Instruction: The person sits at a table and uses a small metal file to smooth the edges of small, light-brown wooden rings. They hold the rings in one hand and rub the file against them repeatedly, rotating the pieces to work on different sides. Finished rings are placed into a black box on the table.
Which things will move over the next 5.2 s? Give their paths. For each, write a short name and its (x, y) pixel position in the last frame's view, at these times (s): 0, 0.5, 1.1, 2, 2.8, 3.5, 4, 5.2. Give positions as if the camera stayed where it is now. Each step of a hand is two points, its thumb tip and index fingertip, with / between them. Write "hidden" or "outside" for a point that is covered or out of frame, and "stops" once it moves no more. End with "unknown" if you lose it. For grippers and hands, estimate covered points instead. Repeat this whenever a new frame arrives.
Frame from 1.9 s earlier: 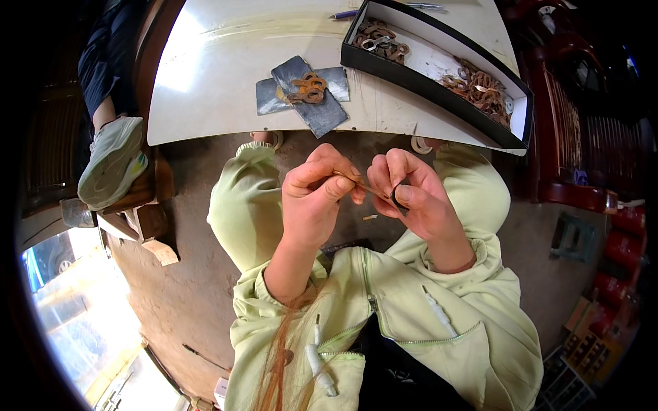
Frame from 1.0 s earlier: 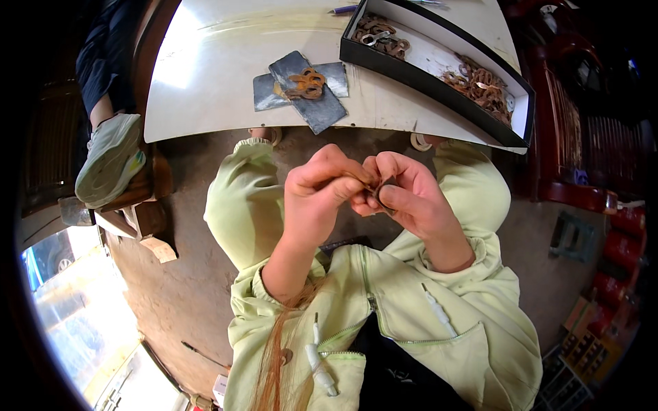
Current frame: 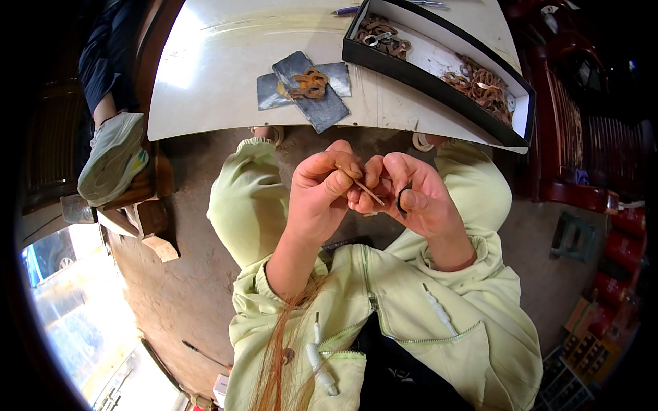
flat light-brown wooden ring piece: (366, 190) (371, 189) (369, 175) (371, 182) (371, 168) (383, 165) (379, 167) (380, 172)
small dark folded sandpaper file: (401, 199) (397, 199) hidden hidden (399, 186) (416, 161) (402, 180) (399, 186)
left hand: (342, 175)/(353, 173) (349, 176)/(356, 173) (364, 174)/(368, 168) (362, 178)/(366, 176) (349, 155)/(360, 148) (372, 174)/(372, 162) (378, 179)/(375, 162) (380, 185)/(377, 167)
right hand: (411, 193)/(403, 190) (398, 194)/(402, 188) (383, 178)/(396, 176) (383, 182)/(398, 179) (404, 178)/(409, 174) (413, 162)/(423, 161) (392, 176)/(401, 164) (397, 185)/(406, 173)

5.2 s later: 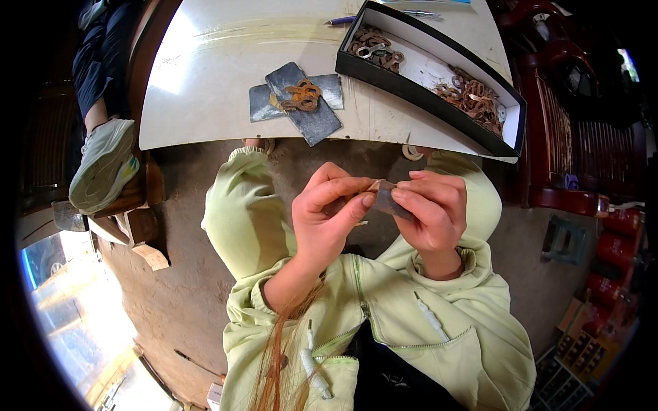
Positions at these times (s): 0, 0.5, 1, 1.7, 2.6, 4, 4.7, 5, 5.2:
small dark folded sandpaper file: (392, 200) (391, 200) (387, 201) (386, 207) (388, 203) (378, 196) stops
left hand: (373, 199)/(370, 182) (372, 197)/(369, 181) (372, 200)/(369, 184) (367, 196)/(366, 181) (369, 200)/(369, 185) (359, 195)/(361, 177) (366, 191)/(365, 175) stops
right hand: (389, 198)/(399, 188) (386, 196)/(398, 188) (383, 198)/(396, 188) (383, 202)/(393, 194) (382, 201)/(394, 190) (387, 202)/(389, 189) stops

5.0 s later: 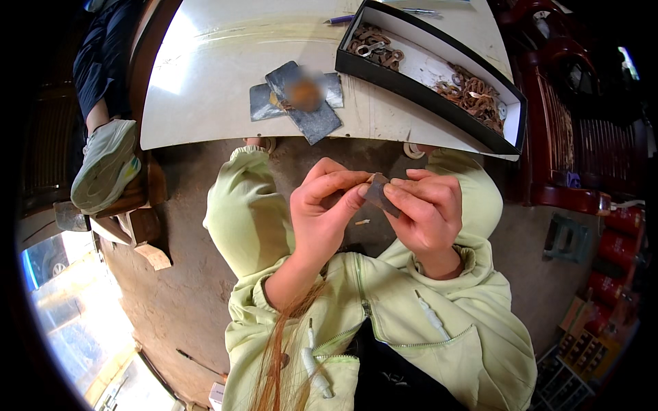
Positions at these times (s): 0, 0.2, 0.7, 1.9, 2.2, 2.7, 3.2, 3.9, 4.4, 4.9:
small dark folded sandpaper file: (380, 195) (379, 195) (378, 214) (375, 206) (374, 206) (406, 176) (398, 170) (392, 160) (399, 150) (388, 156)
left hand: (367, 191)/(368, 175) (368, 193)/(367, 178) (359, 190)/(362, 177) (354, 192)/(355, 175) (354, 198)/(359, 183) (362, 187)/(357, 173) (365, 187)/(366, 180) (364, 180)/(367, 174) (364, 179)/(362, 172) (364, 180)/(360, 170)
right hand: (386, 196)/(389, 185) (384, 196)/(388, 186) (380, 214)/(385, 212) (383, 205)/(384, 197) (380, 207)/(383, 198) (401, 185)/(404, 173) (394, 174)/(395, 177) (388, 166)/(391, 173) (397, 156)/(394, 157) (387, 160)/(391, 166)

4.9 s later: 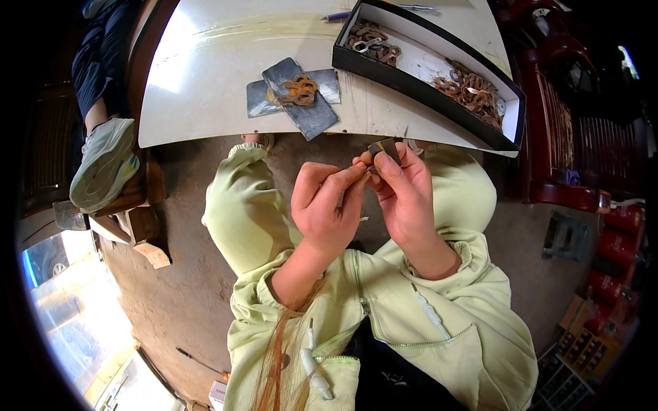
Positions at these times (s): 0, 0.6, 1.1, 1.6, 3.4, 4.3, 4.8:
flat light-brown wooden ring piece: (370, 169) (372, 178) (379, 184) (375, 179) (372, 177) (374, 175) (365, 177)
small dark folded sandpaper file: (385, 151) (399, 156) (390, 147) (389, 149) (392, 161) (400, 154) (384, 152)
left hand: (361, 176)/(356, 165) (366, 182)/(359, 169) (376, 190)/(374, 182) (369, 184)/(363, 175) (362, 179)/(359, 175) (366, 176)/(364, 174) (350, 165)/(364, 179)
right hand: (384, 155)/(388, 161) (403, 159)/(398, 152) (389, 157)/(399, 157) (386, 158)/(399, 160) (390, 165)/(398, 172) (400, 158)/(394, 148) (384, 158)/(388, 157)

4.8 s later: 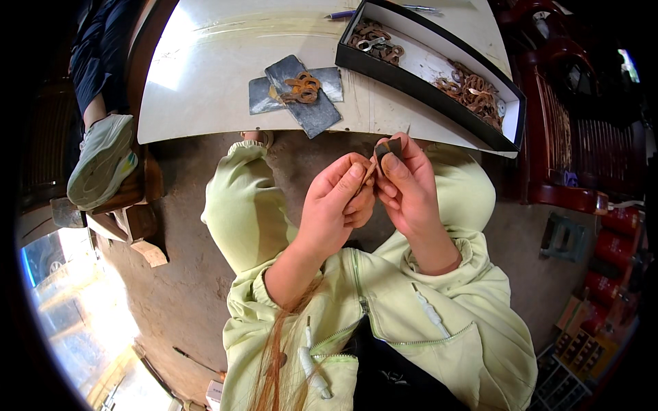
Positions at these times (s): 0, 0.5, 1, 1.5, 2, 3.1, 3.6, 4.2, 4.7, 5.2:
flat light-brown wooden ring piece: (368, 175) (371, 184) (371, 182) (370, 181) (370, 181) (354, 204) (360, 190) (362, 181) (369, 169) (369, 171)
small dark folded sandpaper file: (388, 150) (397, 147) (376, 202) (372, 199) (374, 200) (373, 215) (370, 206) (387, 166) (405, 145) (391, 147)
left hand: (354, 163)/(367, 177) (361, 170)/(372, 185) (356, 180)/(367, 191) (359, 179)/(367, 187) (358, 180)/(368, 186) (342, 183)/(359, 193) (346, 184)/(360, 187) (352, 164)/(367, 181) (363, 177)/(370, 168) (365, 175)/(367, 162)
right hand: (388, 157)/(392, 156) (398, 157)/(398, 158) (373, 200)/(384, 194) (372, 203)/(378, 195) (373, 205)/(382, 194) (373, 217)/(384, 206) (373, 205)/(385, 190) (381, 172)/(385, 158) (402, 152)/(405, 141) (391, 155)/(399, 152)

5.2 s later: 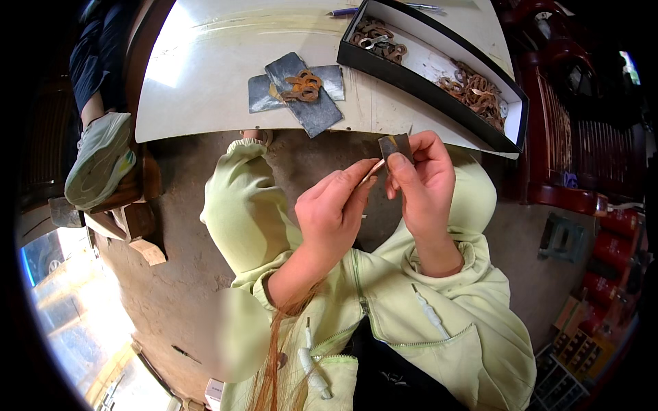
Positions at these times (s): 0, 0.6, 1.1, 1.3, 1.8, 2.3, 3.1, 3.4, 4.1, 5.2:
small dark folded sandpaper file: (395, 148) (381, 158) (369, 160) (369, 160) (382, 159) (384, 143) (382, 145) (407, 141) (407, 157) (378, 164)
left hand: (368, 176)/(369, 162) (363, 174)/(369, 162) (359, 173)/(363, 160) (361, 175)/(363, 162) (360, 176)/(362, 164) (357, 173)/(360, 164) (355, 171)/(360, 161) (351, 172)/(362, 162) (361, 180)/(369, 165) (360, 180)/(366, 166)
right hand: (394, 156)/(403, 153) (383, 162)/(396, 163) (378, 165)/(392, 167) (385, 162)/(398, 163) (384, 164)/(398, 166) (386, 158)/(397, 160) (382, 161)/(392, 162) (406, 149)/(417, 150) (408, 167)/(415, 163) (390, 169)/(408, 169)

